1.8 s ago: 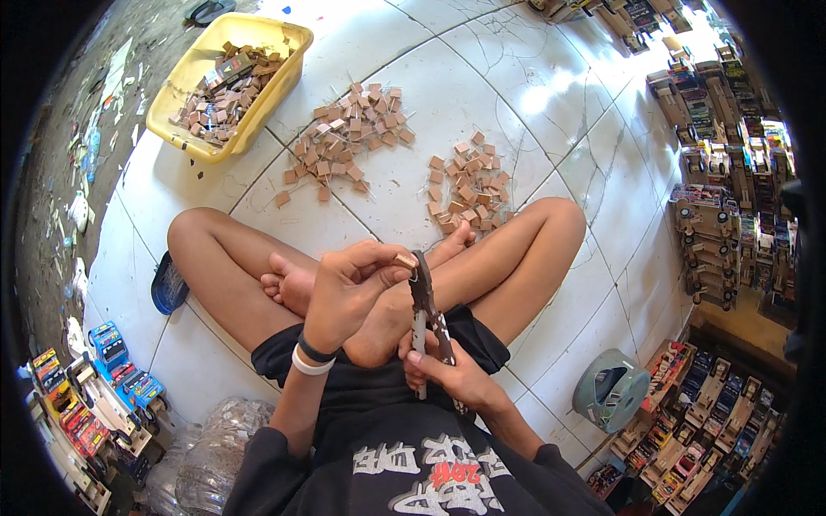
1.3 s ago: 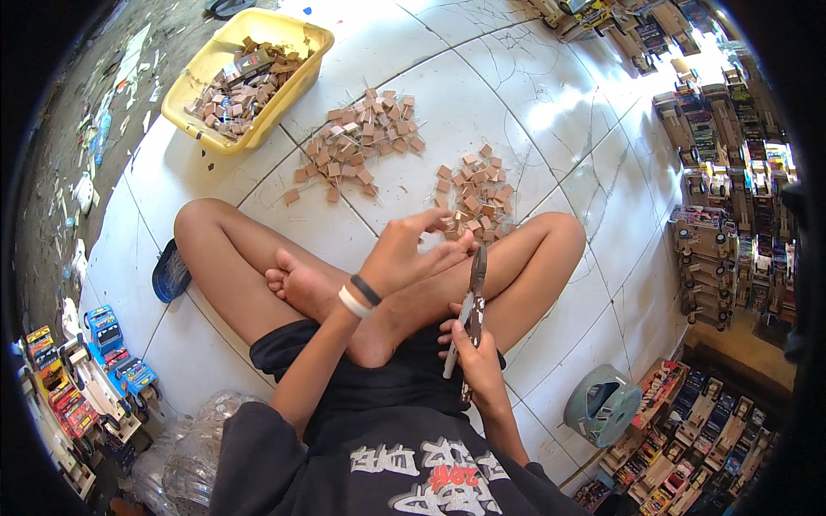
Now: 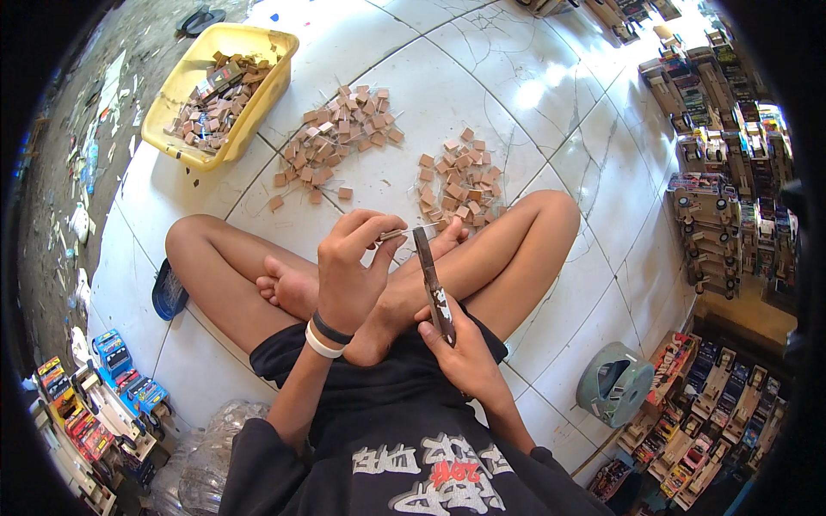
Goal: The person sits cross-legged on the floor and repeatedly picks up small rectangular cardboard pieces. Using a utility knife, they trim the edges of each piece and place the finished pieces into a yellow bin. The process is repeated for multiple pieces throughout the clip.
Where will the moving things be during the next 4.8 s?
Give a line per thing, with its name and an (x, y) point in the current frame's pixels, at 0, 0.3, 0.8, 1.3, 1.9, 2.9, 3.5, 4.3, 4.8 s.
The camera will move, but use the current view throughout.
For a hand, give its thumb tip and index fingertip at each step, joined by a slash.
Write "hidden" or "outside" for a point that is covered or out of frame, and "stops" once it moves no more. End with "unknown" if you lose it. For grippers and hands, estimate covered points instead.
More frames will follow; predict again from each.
metal pliers with worn handles: (434, 284) (432, 286) (439, 281) (430, 285) (427, 283) (432, 280) (416, 292) (424, 288) (430, 291)
small wooden square with wire: (388, 235) (394, 240) (392, 232) (395, 234) (391, 233) (364, 222) (382, 233) (393, 242) (358, 234)
left hand: (398, 238)/(399, 224) (397, 242)/(402, 231) (398, 234)/(404, 223) (397, 237)/(401, 224) (392, 233)/(399, 220) (368, 227)/(368, 226) (382, 242)/(385, 232) (390, 252)/(391, 237) (360, 234)/(369, 242)
right hand: (421, 323)/(422, 310) (416, 328)/(414, 299) (421, 321)/(422, 302) (416, 323)/(416, 313) (414, 323)/(417, 308) (427, 313)/(444, 264) (409, 331)/(426, 280) (434, 334)/(443, 278) (430, 330)/(438, 273)

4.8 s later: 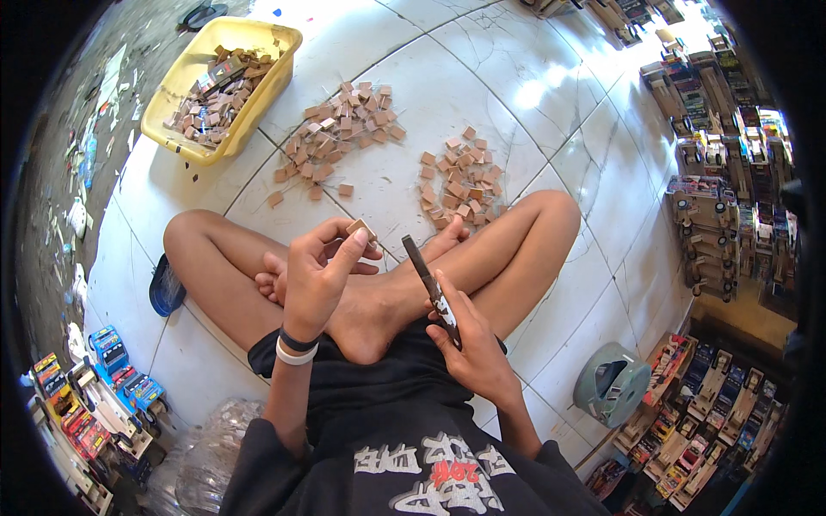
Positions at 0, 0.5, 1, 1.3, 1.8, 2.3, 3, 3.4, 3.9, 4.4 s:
metal pliers with worn handles: (431, 289) (426, 291) (423, 292) (423, 293) (415, 294) (415, 305) (425, 297) (421, 295) (421, 295) (411, 306)
small wooden square with wire: (360, 231) (365, 238) (362, 239) (362, 240) (356, 236) (364, 240) (370, 235) (385, 247) (386, 248) (383, 264)
left hand: (362, 231)/(370, 239) (370, 241)/(373, 248) (367, 242)/(370, 250) (368, 243)/(370, 251) (360, 241)/(364, 248) (380, 250)/(392, 231) (372, 247)/(371, 227) (384, 258)/(384, 239) (386, 259)/(385, 240) (378, 271)/(381, 255)
right hand: (431, 328)/(439, 271) (425, 330)/(429, 274) (426, 329)/(429, 275) (425, 331)/(427, 277) (417, 330)/(420, 279) (404, 356)/(395, 312) (415, 345)/(406, 319) (416, 349)/(403, 304) (415, 352)/(401, 304) (398, 353)/(390, 348)

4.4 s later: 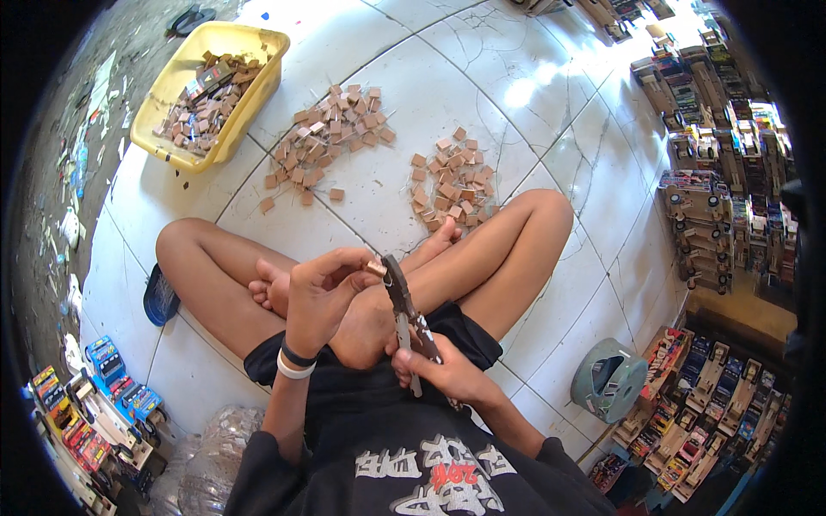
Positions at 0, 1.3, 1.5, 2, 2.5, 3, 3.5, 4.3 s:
metal pliers with worn handles: (405, 310) (386, 228) (377, 211) (369, 215) stops
small wooden square with wire: hidden (354, 191) (351, 188) (348, 185) (337, 184) (338, 186) (346, 186) (337, 181)
left hand: (371, 276)/(373, 260) (359, 200)/(366, 184) (359, 196)/(364, 175) (357, 200)/(358, 178) (348, 194)/(346, 169) (351, 195)/(347, 173) (353, 196)/(352, 177) (347, 191)/(347, 169)
right hand: (394, 358)/(386, 353) (389, 274)/(395, 214) (387, 267)/(380, 208) (381, 267)/(376, 206) (375, 262)/(373, 205) (375, 261)/(370, 208) (379, 264)/(379, 202) (373, 259)/(373, 202)

